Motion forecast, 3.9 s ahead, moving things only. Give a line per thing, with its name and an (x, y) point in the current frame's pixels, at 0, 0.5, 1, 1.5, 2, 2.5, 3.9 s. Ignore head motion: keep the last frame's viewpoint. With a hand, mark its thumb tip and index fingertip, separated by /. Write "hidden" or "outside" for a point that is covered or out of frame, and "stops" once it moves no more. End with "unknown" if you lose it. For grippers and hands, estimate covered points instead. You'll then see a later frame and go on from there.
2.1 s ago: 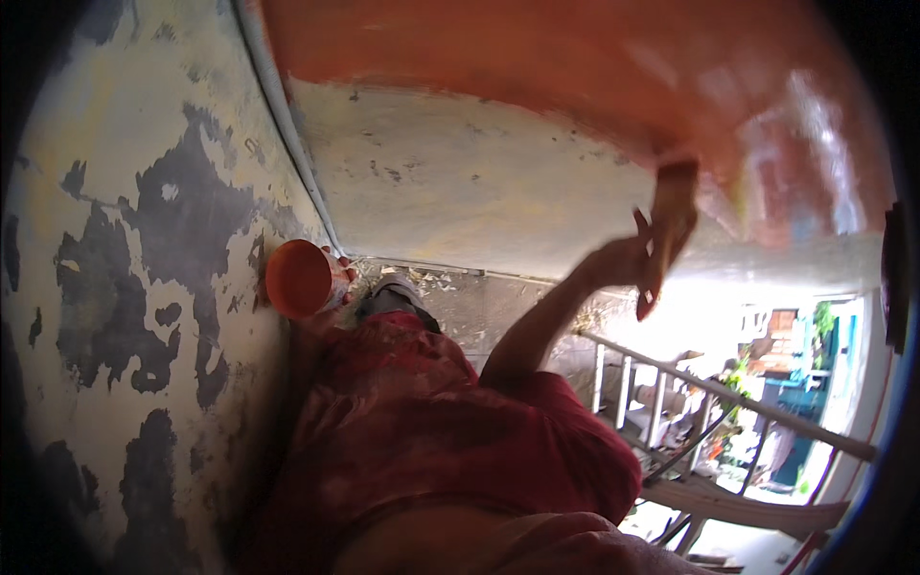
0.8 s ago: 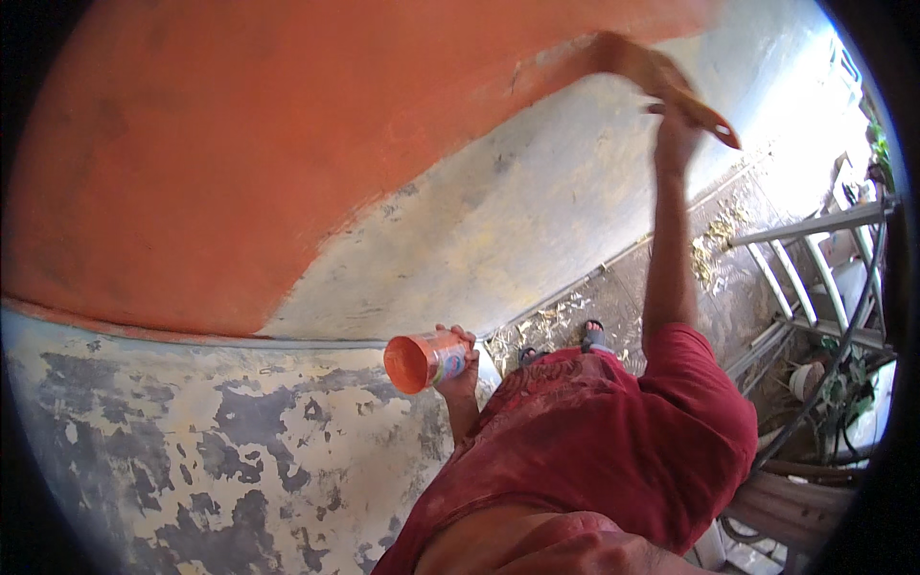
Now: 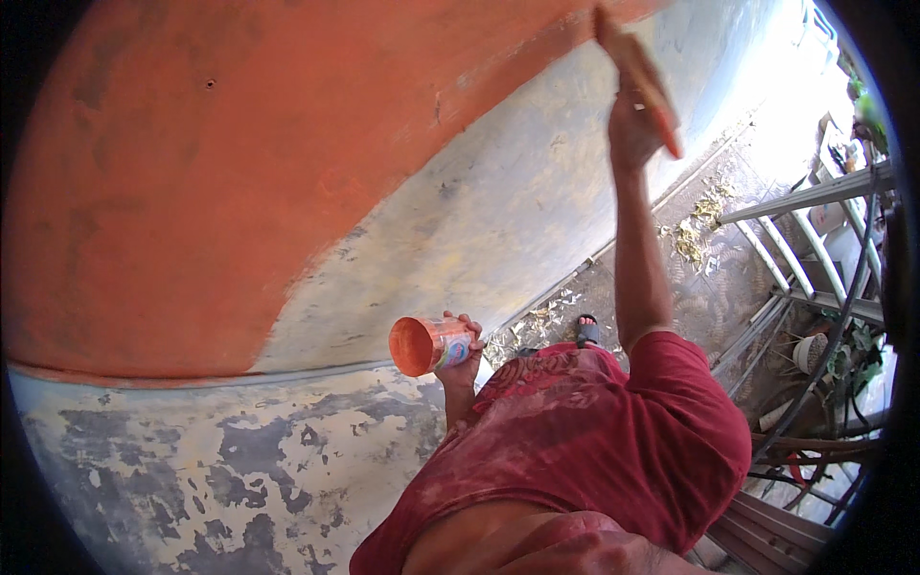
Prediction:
wooden-handled paintbrush: (638, 75) (640, 67) (391, 302) (364, 323) (367, 331) (377, 327) (370, 350)
plastic cup of orange paint: (430, 345) (428, 342) (420, 313) (426, 316) (417, 328) (416, 327) (410, 318)
left hand: (425, 338)/(445, 314) (422, 334)/(440, 309) (404, 313)/(426, 292) (391, 313)/(414, 295) (384, 321)/(408, 301) stops
right hand: (606, 71)/(610, 55) (620, 63)/(624, 44) (390, 310)/(365, 290) (356, 327)/(354, 314) (359, 342)/(363, 328) (370, 341)/(377, 326) (375, 352)/(352, 342)

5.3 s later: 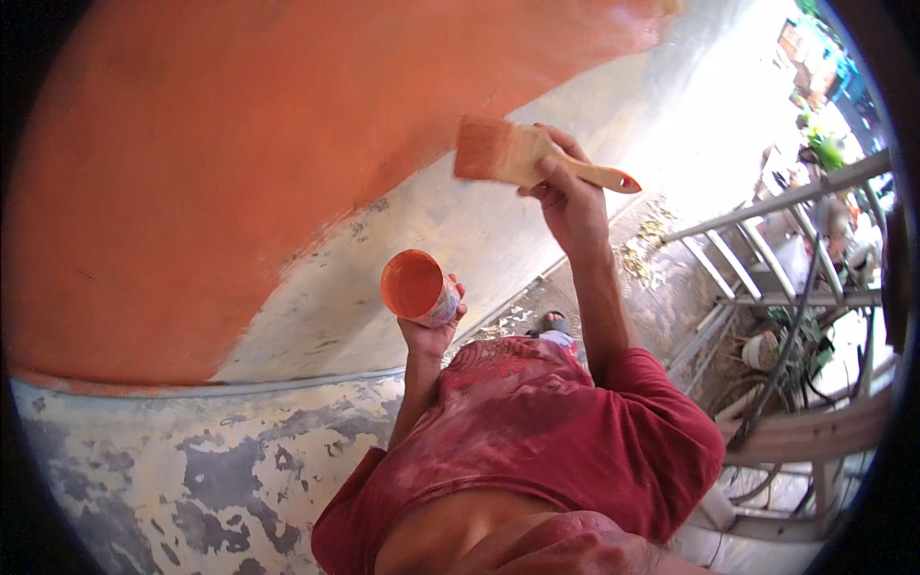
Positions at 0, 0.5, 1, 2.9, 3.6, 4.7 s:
wooden-handled paintbrush: (539, 160) (640, 75) (566, 134) (704, 61) (545, 130) (507, 181)
plastic cup of orange paint: (420, 289) (435, 276) (481, 268) (424, 319) (363, 368) (352, 401)
left hand: (400, 292)/(429, 272) (427, 276)/(451, 252) (475, 267)/(497, 246) (418, 316)/(442, 295) (353, 372)/(372, 349) (344, 408)/(361, 381)
right hand: (544, 164)/(533, 136) (640, 75)/(635, 60) (570, 129)/(565, 111) (696, 50)/(695, 40) (543, 131)/(521, 115) (488, 177)/(497, 157)

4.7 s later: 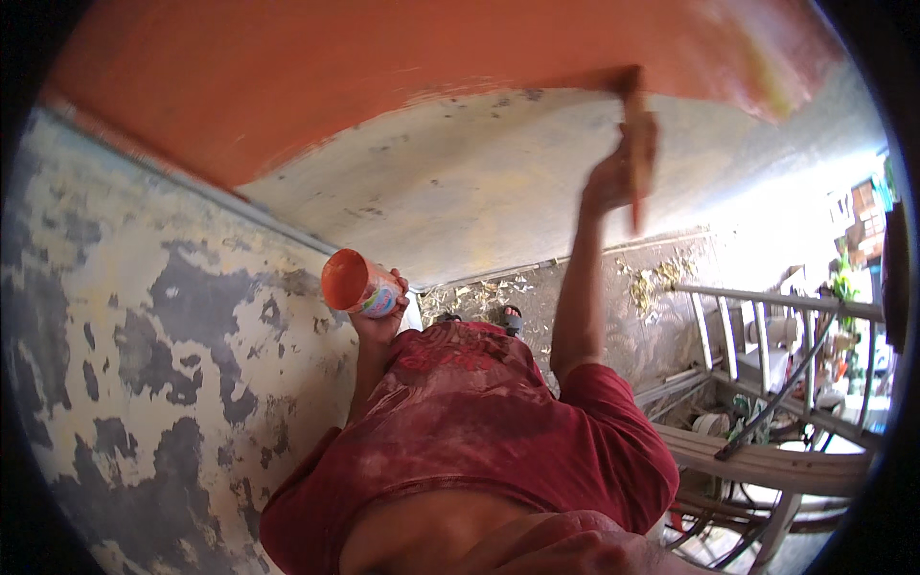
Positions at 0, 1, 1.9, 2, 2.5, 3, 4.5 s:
wooden-handled paintbrush: (635, 141) (336, 212) (348, 213) (437, 142) (283, 238) (291, 194) (294, 230)
plastic cup of orange paint: (359, 285) (346, 303) (344, 310) (345, 309) (342, 309) (347, 311) (329, 320)
left hand: (348, 288)/(377, 268) (332, 311)/(358, 285) (330, 311)/(353, 287) (329, 313)/(352, 288) (324, 313)/(348, 287) (326, 318)/(351, 289) (323, 323)/(344, 296)
right hand: (623, 129)/(635, 119) (326, 215)/(319, 193) (318, 203)/(304, 193) (434, 143)/(427, 116) (270, 224)/(261, 212) (280, 193)/(275, 162) (288, 227)/(276, 205)

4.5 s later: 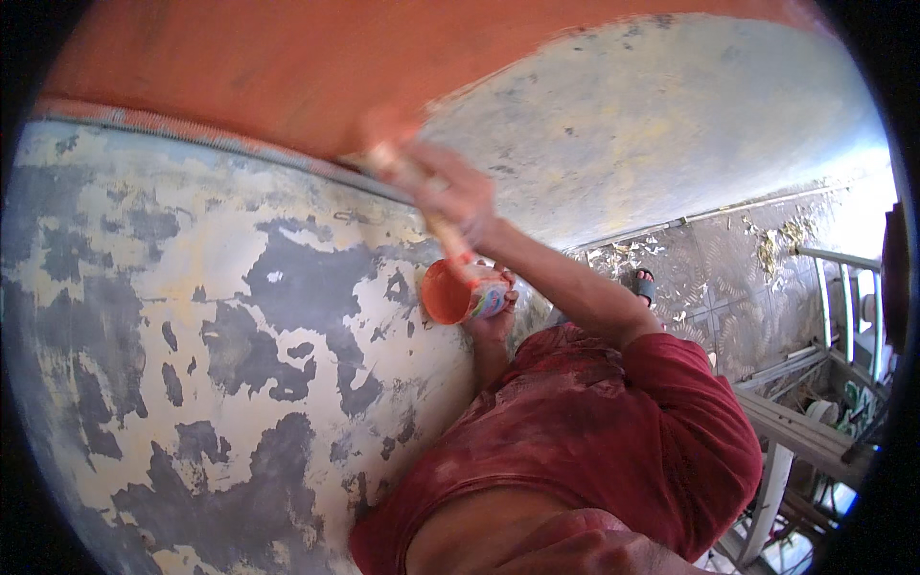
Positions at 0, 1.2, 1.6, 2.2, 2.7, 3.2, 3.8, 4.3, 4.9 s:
wooden-handled paintbrush: (417, 194) (828, 109) (699, 100) (779, 98) (824, 92) hidden hidden (836, 95) hidden
plastic cup of orange paint: (461, 292) (513, 234) (584, 198) (653, 186) (665, 176) (681, 176) (727, 174) (733, 165) (730, 175)
left hand: (454, 296)/(477, 265) (509, 222)/(541, 208) (579, 185)/(608, 178) (648, 170)/(672, 169) (660, 159)/(687, 164) (677, 152)/(704, 159) (725, 164)/(737, 159) (729, 152)/(744, 150) (725, 161)/(741, 158)
right hand: (409, 192)/(392, 169) (826, 96)/(834, 91) (696, 105)/(680, 78) (779, 99)/(771, 68) (822, 82)/(819, 70) unknown

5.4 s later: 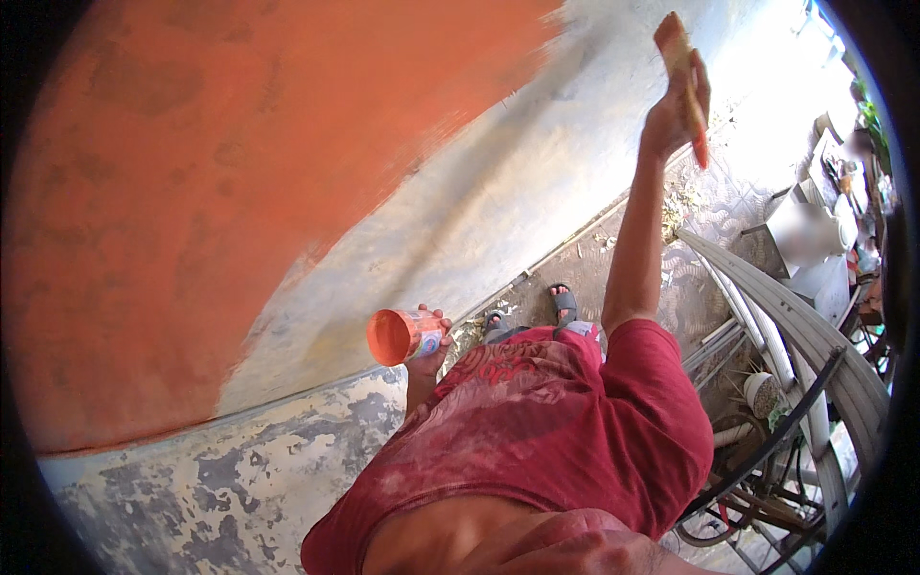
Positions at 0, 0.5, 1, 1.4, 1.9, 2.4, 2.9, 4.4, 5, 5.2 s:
wooden-handled paintbrush: (684, 83) (653, 78) (416, 268) (520, 188) (362, 277) (302, 378) (318, 311) (300, 347) (245, 455) (262, 419)
plastic cup of orange paint: (404, 335) (389, 333) (387, 340) (359, 366) (322, 391) (321, 393) (338, 403) (310, 420) (319, 418) (322, 417)
left hand: (400, 324)/(421, 305) (386, 326)/(408, 303) (381, 335)/(401, 313) (354, 360)/(370, 344) (318, 386)/(334, 373) (315, 388)/(331, 375) (332, 400)/(346, 383) (305, 418)/(312, 402) (320, 404)/(324, 392) (318, 417)/(323, 399)
right hand: (679, 73)/(683, 60) (652, 70)/(651, 53) (412, 284)/(397, 277) (503, 181)/(514, 161) (356, 275)/(352, 254) (296, 372)/(286, 368) (304, 314)/(304, 285) (288, 354)/(291, 325) (248, 457)/(233, 451) (258, 427)/(248, 418)

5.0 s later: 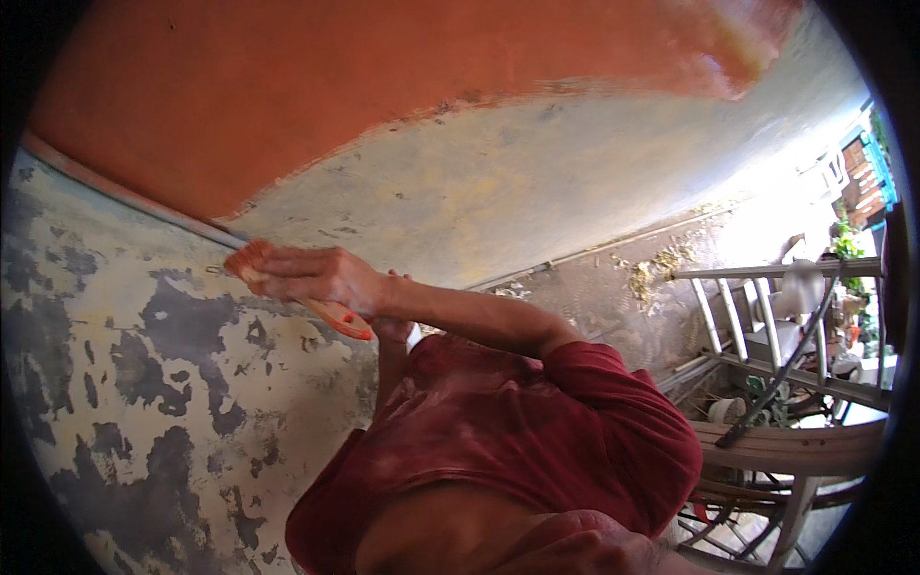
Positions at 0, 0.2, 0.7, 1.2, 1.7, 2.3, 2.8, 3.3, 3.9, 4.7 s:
wooden-handled paintbrush: (295, 290) (387, 226) (543, 185) (533, 193) (522, 198) (500, 238) (439, 265) (440, 260) (485, 244) (510, 254)
plastic cup of orange paint: (364, 309) (371, 308) (399, 298) (409, 287) (426, 282) (435, 289) (442, 287) (442, 279) (457, 271) (470, 255)
left hand: (369, 292)/(384, 277) (364, 307)/(386, 282) (388, 303)/(415, 283) (389, 289)/(421, 269) (387, 290)/(419, 268) (396, 292)/(425, 269) (398, 287)/(431, 263) (398, 278)/(433, 256) (406, 269)/(449, 248) (430, 253)/(466, 237)
right hand: (299, 297)/(268, 276) (368, 239)/(346, 221) (561, 176)/(542, 159) (549, 181)/(527, 171) (546, 188)/(518, 183) (501, 227)/(497, 213) (429, 267)/(450, 263) (430, 270)/(450, 263) (474, 240)/(479, 234) (503, 258)/(491, 234)

